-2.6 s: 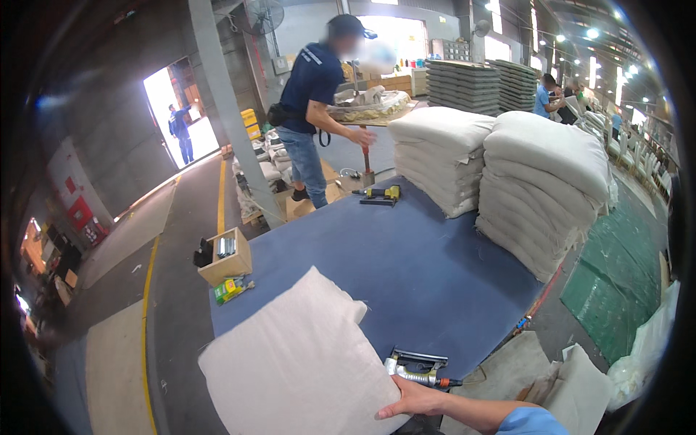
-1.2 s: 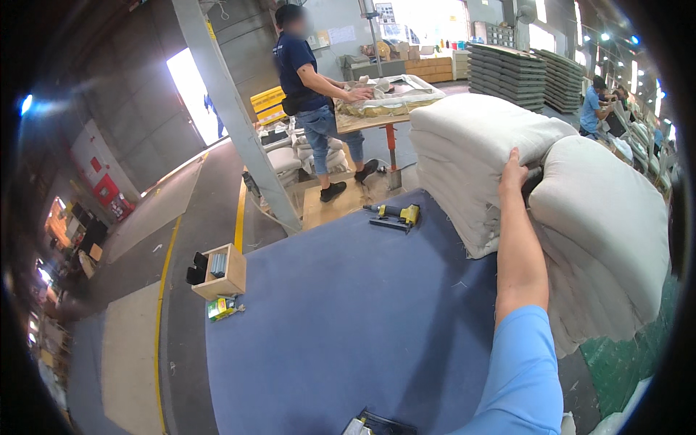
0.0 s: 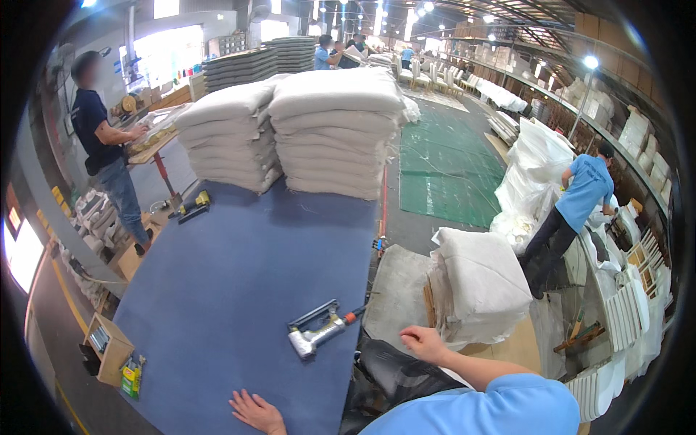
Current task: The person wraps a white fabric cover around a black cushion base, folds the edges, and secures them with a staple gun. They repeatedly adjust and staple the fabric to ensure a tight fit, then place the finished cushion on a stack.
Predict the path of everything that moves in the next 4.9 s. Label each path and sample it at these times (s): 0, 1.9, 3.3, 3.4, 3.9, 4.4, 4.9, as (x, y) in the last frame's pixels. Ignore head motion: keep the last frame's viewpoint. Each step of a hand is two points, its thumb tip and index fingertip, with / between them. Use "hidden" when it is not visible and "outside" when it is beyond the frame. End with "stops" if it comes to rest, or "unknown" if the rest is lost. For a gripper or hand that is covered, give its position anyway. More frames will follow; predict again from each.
cushion with black base and loose white cover: (482, 270) (482, 270) (498, 250) (509, 256) (485, 236) (367, 384) (204, 407)
right hand: (401, 339)/(399, 335) (460, 330)/(458, 330) (507, 260)/(503, 260) (515, 259)/(510, 258) (538, 259)/(528, 245) (424, 297)/(405, 303) (290, 324)/(281, 317)

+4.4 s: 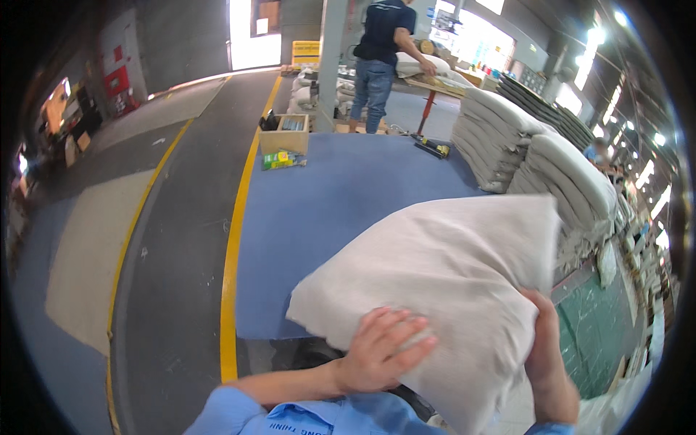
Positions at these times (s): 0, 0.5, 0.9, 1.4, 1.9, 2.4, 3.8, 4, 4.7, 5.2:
cushion with black base and loose white cover: (446, 288) (339, 192) (325, 194) (337, 199) (354, 211) (357, 229) (362, 216) stops
silver pneumatic staple gun: (419, 276) (419, 276) (419, 272) (440, 270) stops
left hand: (414, 356)/(433, 335) (299, 224)/(279, 197) (276, 231)/(258, 210) (287, 245)/(267, 215) (311, 255)/(278, 201) (318, 214)/(249, 148) (302, 158)/(297, 151) (312, 159)/(305, 157) (310, 179)/(306, 166) (262, 154)/(255, 140)
right hand: (527, 292)/(511, 289) (436, 235)/(435, 229) (416, 288)/(423, 276) (397, 204)/(416, 132) (394, 199)/(364, 134) (364, 191)/(362, 118) (339, 169)/(331, 157) (335, 174)/(329, 162) (323, 152)/(336, 138) (334, 191)/(342, 178)

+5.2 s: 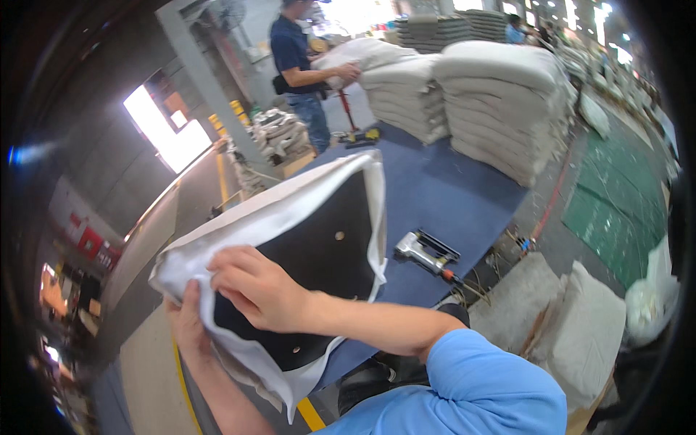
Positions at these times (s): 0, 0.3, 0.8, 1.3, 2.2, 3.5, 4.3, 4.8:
cushion with black base and loose white cover: (296, 272) (281, 283) (275, 286) (261, 305) (268, 291) (270, 333) (265, 330) (266, 321)
silver pneumatic staple gun: (425, 251) (427, 247) (416, 246) (259, 290) (393, 281) (437, 281) stops
left hand: (191, 280)/(184, 268) (185, 287)/(175, 277) (206, 277)/(187, 265) (220, 275)/(190, 254) (196, 340)/(172, 324) (249, 266)/(222, 216) (230, 255)/(229, 232) (239, 228)/(236, 211)
right hand: (237, 287)/(229, 280) (411, 261)/(410, 251) (412, 259)/(416, 242) (275, 319)/(239, 262) (401, 290)/(376, 263) (261, 254)/(273, 200) (271, 226)/(261, 212) (275, 218)/(266, 207)

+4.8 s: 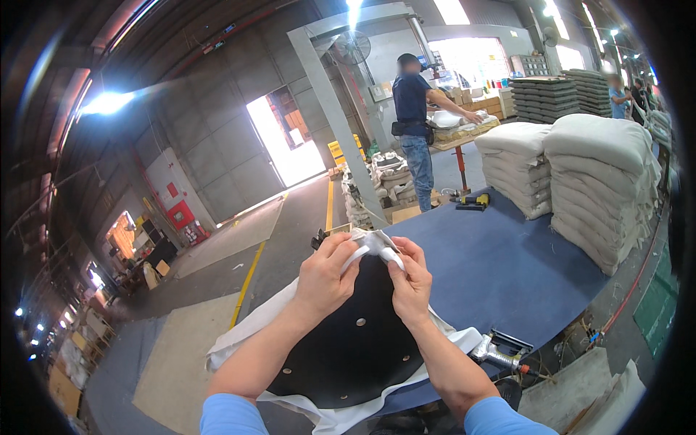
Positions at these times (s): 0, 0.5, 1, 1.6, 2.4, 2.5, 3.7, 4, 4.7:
cushion with black base and loose white cover: (350, 343) (352, 338) (357, 337) (355, 338) (342, 337) (343, 336) (342, 343) (324, 351) (326, 368)
silver pneumatic staple gun: (499, 351) (499, 351) (499, 351) (499, 351) (492, 346) (492, 347) (375, 290) (446, 310) hidden
left hand: (356, 261)/(357, 247) (368, 253)/(369, 249) (373, 268)/(374, 263) (368, 263)/(351, 224) (354, 267)/(337, 245) (356, 268)/(338, 246) (370, 277)/(357, 251) (326, 293)/(309, 255) (336, 336)/(313, 271)
right hand: (388, 261)/(383, 250) (374, 277)/(372, 264) (381, 280)/(380, 276) (379, 261)/(390, 252) (494, 360)/(497, 345) (494, 359)/(497, 343) (391, 306)/(393, 259) (455, 320)/(452, 286) (424, 350)/(421, 287)

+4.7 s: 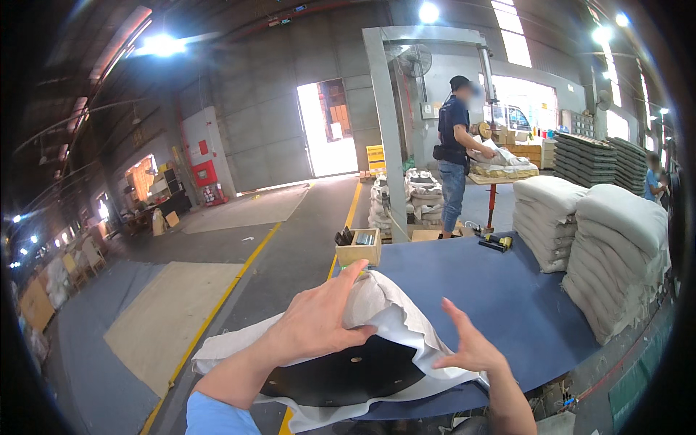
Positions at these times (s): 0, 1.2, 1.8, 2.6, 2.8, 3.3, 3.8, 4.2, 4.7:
cushion with black base and loose white cover: (348, 359) (377, 339) (380, 331) (385, 325) (388, 325) (392, 327) (389, 330) (390, 334) (396, 332)
left hand: (367, 330)/(362, 263) (364, 301)/(364, 255) (370, 245)/(378, 244) (399, 228)/(397, 235) (403, 239)/(399, 235) (403, 237)/(401, 236) (392, 256)/(394, 248) (397, 260)/(397, 255) (401, 269)/(403, 262)
right hand: (431, 365)/(443, 306) (407, 277)/(395, 256) (410, 249)/(400, 252) (420, 225)/(414, 235) (424, 222)/(414, 233) (414, 242)/(417, 237) (409, 263)/(414, 251) (410, 280)/(415, 253) (417, 286)/(419, 256)

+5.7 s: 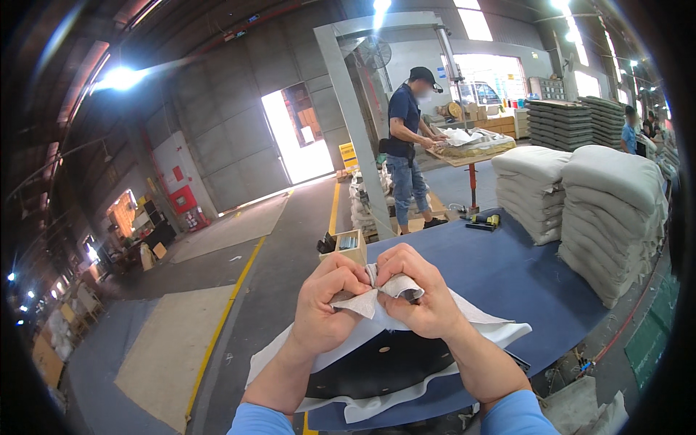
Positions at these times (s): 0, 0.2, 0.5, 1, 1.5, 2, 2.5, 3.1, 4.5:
cushion with black base and loose white cover: (383, 348) (381, 346) (380, 346) (376, 345) (375, 344) (374, 345) (371, 345) (370, 344) (375, 342)
left hand: (371, 304)/(362, 298) (368, 303)/(360, 295) (369, 301)/(360, 294) (370, 306)/(356, 300) (371, 312)/(357, 305) (368, 316)/(359, 306) (359, 314)/(360, 301) (345, 309)/(362, 300) (357, 311)/(362, 307)
right hand: (384, 301)/(383, 283) (384, 299)/(381, 283) (382, 296)/(379, 281) (378, 303)/(380, 292) (379, 312)/(381, 299) (378, 319)/(380, 304) (383, 315)/(373, 303) (380, 310)/(372, 299) (379, 308)/(384, 312)

